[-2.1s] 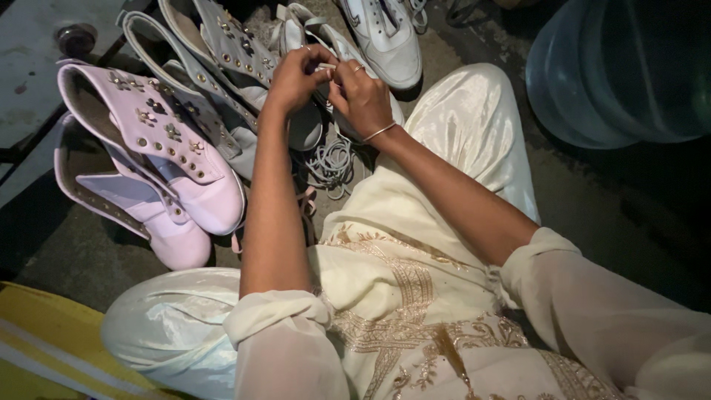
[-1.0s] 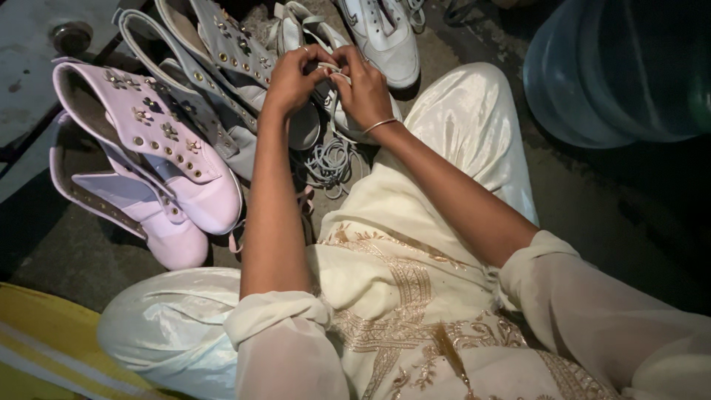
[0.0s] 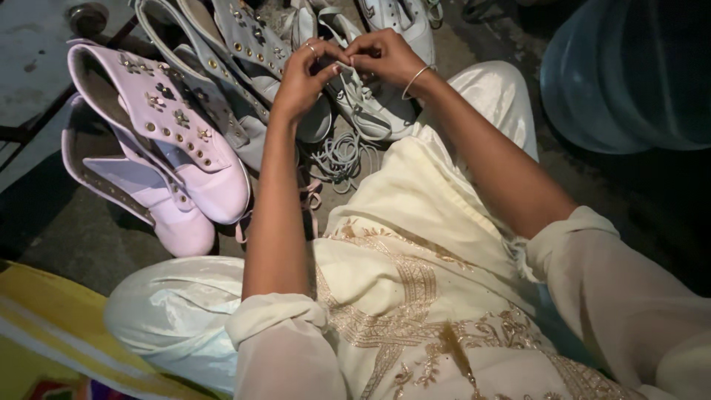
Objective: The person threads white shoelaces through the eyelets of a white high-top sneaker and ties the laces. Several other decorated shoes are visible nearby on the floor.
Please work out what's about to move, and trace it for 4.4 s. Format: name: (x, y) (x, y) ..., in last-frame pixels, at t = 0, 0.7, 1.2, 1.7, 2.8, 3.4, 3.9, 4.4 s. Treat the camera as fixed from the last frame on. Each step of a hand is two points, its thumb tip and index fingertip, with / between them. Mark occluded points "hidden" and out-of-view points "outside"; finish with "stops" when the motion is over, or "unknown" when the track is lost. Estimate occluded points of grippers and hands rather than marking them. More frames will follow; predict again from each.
white sneaker: (355, 86) (357, 85) (359, 82) (361, 81) (340, 72) (347, 74) stops
white shoelace: (350, 80) (350, 79) (359, 71) (360, 73) hidden (347, 65) stops
left hand: (340, 73)/(340, 63) (339, 74)/(341, 63) (340, 73)/(339, 59) (346, 47)/(342, 49) unknown
right hand: (350, 62)/(345, 60) (350, 64)/(347, 63) (376, 25)/(378, 30) (366, 19)/outside (367, 76)/(361, 38) (364, 75)/(365, 37) (367, 68)/(366, 35) (367, 68)/(366, 36)

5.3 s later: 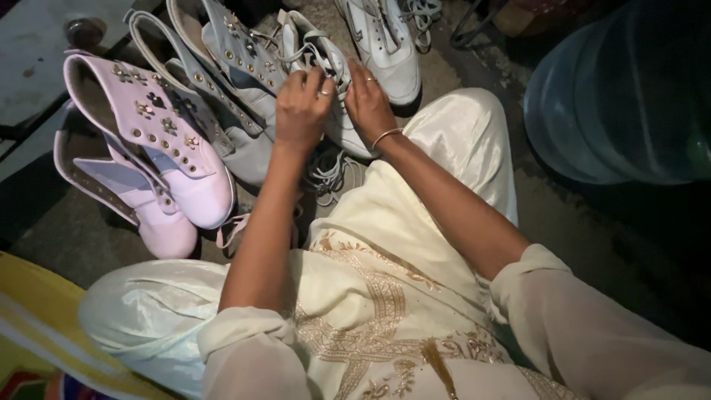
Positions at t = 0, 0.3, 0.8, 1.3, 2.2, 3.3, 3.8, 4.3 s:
white shoelace: (327, 67) (327, 76) (325, 73) (323, 70) (337, 93) (343, 91) stops
left hand: (326, 92)/(327, 76) (316, 90)/(315, 75) (319, 87)/(315, 75) (323, 89)/(319, 78) (321, 75)/(321, 66) (330, 92)/(326, 78) stops
right hand: (350, 86)/(350, 55) (342, 90)/(336, 66) (334, 83)/(338, 72) (335, 87)/(337, 79) (350, 92)/(335, 57) (354, 77)/(336, 62) stops

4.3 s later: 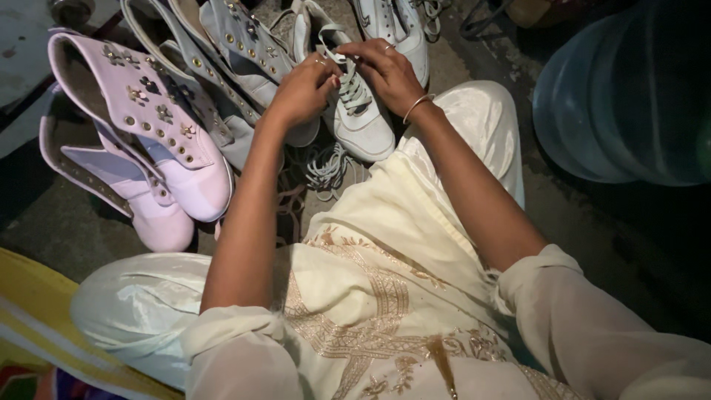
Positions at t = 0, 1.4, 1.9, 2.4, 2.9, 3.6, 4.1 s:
white shoelace: (350, 84) (342, 84) (340, 80) (343, 82) (343, 77) (343, 78) (335, 76)
left hand: (336, 82)/(334, 75) (309, 68)/(313, 64) (306, 40)/(298, 38) (320, 76)/(317, 61) (320, 73)/(314, 64) (319, 73)/(315, 65) (324, 78)/(325, 58)
right hand: (362, 67)/(345, 49) (358, 108)/(351, 44) (359, 119)/(349, 46) (358, 65)/(347, 50) (364, 58)/(351, 48) (364, 59)/(345, 39) (343, 56)/(344, 42)

